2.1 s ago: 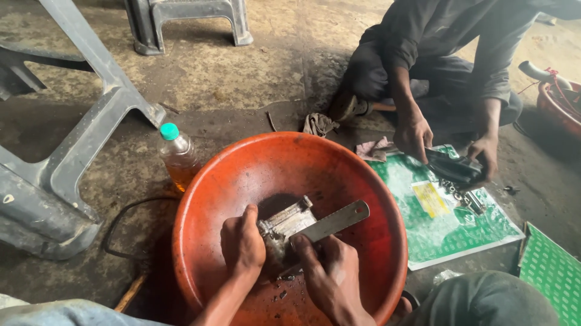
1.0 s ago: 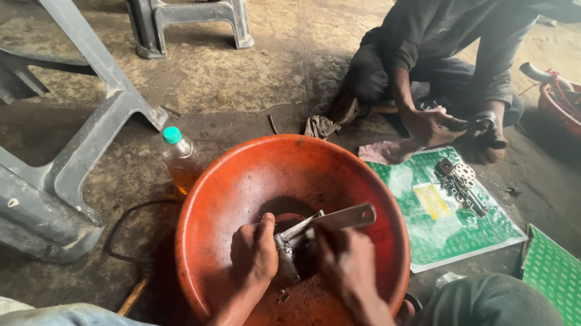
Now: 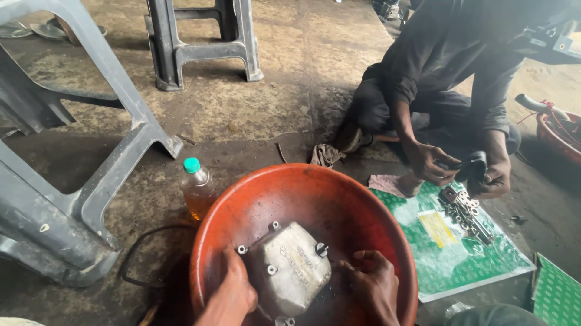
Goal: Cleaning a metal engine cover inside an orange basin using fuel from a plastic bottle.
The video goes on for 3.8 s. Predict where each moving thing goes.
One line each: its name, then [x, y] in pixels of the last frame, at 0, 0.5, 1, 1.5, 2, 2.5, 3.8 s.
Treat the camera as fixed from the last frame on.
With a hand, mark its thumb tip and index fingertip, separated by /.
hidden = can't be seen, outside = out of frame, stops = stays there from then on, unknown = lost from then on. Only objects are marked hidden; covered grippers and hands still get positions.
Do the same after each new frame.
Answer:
metal engine cover: [287, 270] [288, 262] [288, 266] [288, 257] [288, 269] [291, 273] [285, 274]
flat metal scraper blade: hidden hidden hidden hidden [329, 258] [330, 258] [322, 247]
plastic fuel bottle with green cap: [200, 190] [200, 190] [200, 190] [200, 190] [200, 190] [200, 190] [188, 186]
left hand: [236, 237]/[261, 249] [233, 216]/[275, 223] [236, 216]/[273, 227] [239, 220]/[254, 229] [314, 309]/[293, 300] [319, 322]/[293, 312] [202, 176]/[163, 164]
right hand: [342, 264]/[357, 260] [344, 268]/[355, 261] [343, 270]/[349, 258] [343, 277]/[348, 264] [347, 277]/[351, 267] [346, 276]/[351, 266] [337, 267]/[341, 262]

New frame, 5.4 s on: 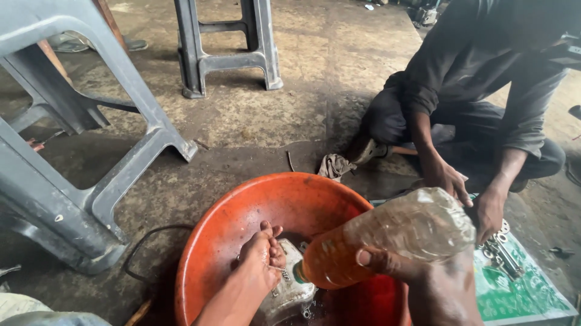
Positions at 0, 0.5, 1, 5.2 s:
left hand: [266, 223]/[278, 232] [263, 235]/[263, 235] [261, 239]/[255, 247] [252, 191]/[292, 227]

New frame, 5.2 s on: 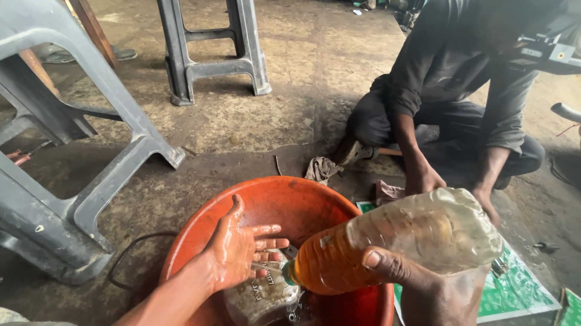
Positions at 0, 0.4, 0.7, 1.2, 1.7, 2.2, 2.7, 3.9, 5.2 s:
plastic fuel bottle with green cap: hidden [389, 238] [362, 241] [362, 239] [365, 236] [369, 232] [358, 234] [353, 239] [290, 245]
left hand: [237, 195]/[278, 229] [270, 234]/[274, 232] [258, 216]/[259, 233] [267, 237]/[263, 248] [270, 257]/[271, 267] [264, 259]/[271, 267] [260, 273]/[257, 284] [227, 279]/[242, 259] [227, 277]/[230, 263]

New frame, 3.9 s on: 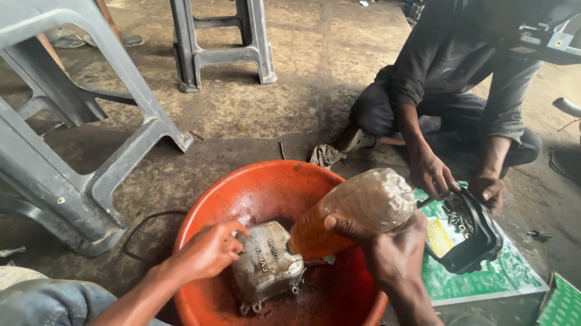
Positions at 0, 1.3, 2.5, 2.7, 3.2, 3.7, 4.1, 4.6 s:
plastic fuel bottle with green cap: [350, 215] [291, 222] [312, 228] [323, 226] [341, 219] [367, 216] [371, 209] [379, 203]
left hand: [230, 258]/[243, 240] [229, 256]/[232, 244] [236, 259]/[241, 254] [231, 287]/[245, 252] [294, 303]/[274, 274] [325, 309]/[299, 265] [309, 265]/[284, 221] [312, 254]/[297, 233]
right hand: [329, 224]/[348, 202] [275, 227]/[287, 212] [324, 229]/[332, 209] [313, 230]/[321, 208] [325, 229]/[338, 205] [354, 224]/[366, 202] [355, 215]/[367, 195] [363, 210]/[377, 190]

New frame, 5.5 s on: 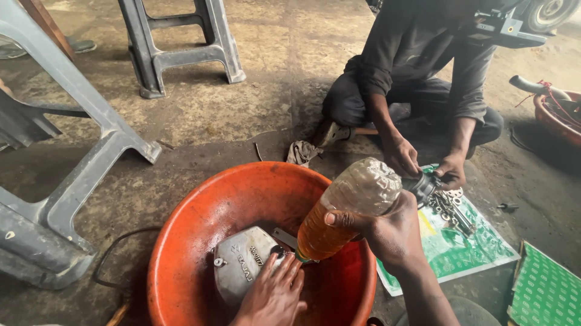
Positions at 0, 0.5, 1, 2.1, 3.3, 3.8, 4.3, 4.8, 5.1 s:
left hand: [306, 310]/[298, 270] [281, 304]/[275, 261] [295, 292]/[260, 249] [281, 316]/[272, 310] [275, 250]/[277, 246] [270, 251]/[269, 247] [270, 255]/[268, 240] [280, 286]/[273, 263] [294, 280]/[278, 262]

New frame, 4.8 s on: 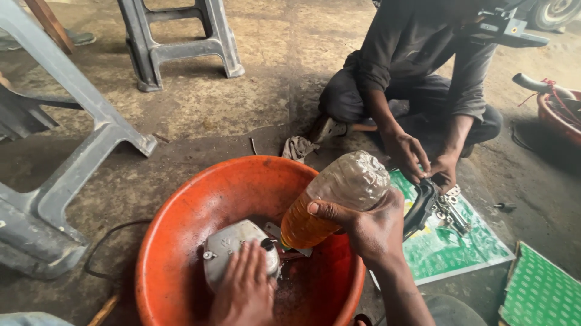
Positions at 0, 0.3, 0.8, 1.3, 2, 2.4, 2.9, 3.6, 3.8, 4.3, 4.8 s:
metal engine cover: [240, 254] [240, 254] [240, 254] [239, 256] [255, 256] [239, 257] [243, 257] [245, 253] [241, 253] [240, 256] [245, 248]
plastic fuel bottle with green cap: [334, 201] [331, 205] [326, 208] [352, 197] [353, 199] [344, 209] [345, 206] [331, 194] [334, 192] [312, 221] [348, 203]
left hand: [271, 279]/[264, 256] [284, 274]/[269, 255] [289, 292]/[269, 266] [278, 248]/[267, 239] [235, 232]/[239, 230] [217, 227]/[222, 226] [244, 240]/[226, 228] [270, 249]/[223, 221] [264, 244]/[224, 228] [268, 252]/[224, 250] [235, 206]/[229, 242]
right hand: [315, 206]/[328, 186] [314, 209]/[326, 188] [314, 213]/[324, 191] [339, 202]/[352, 181] [339, 206]/[354, 180] [330, 212]/[348, 184] [332, 209]/[348, 184] [319, 195]/[352, 171] [318, 198]/[337, 180] [294, 234]/[306, 203] [334, 212]/[354, 181]

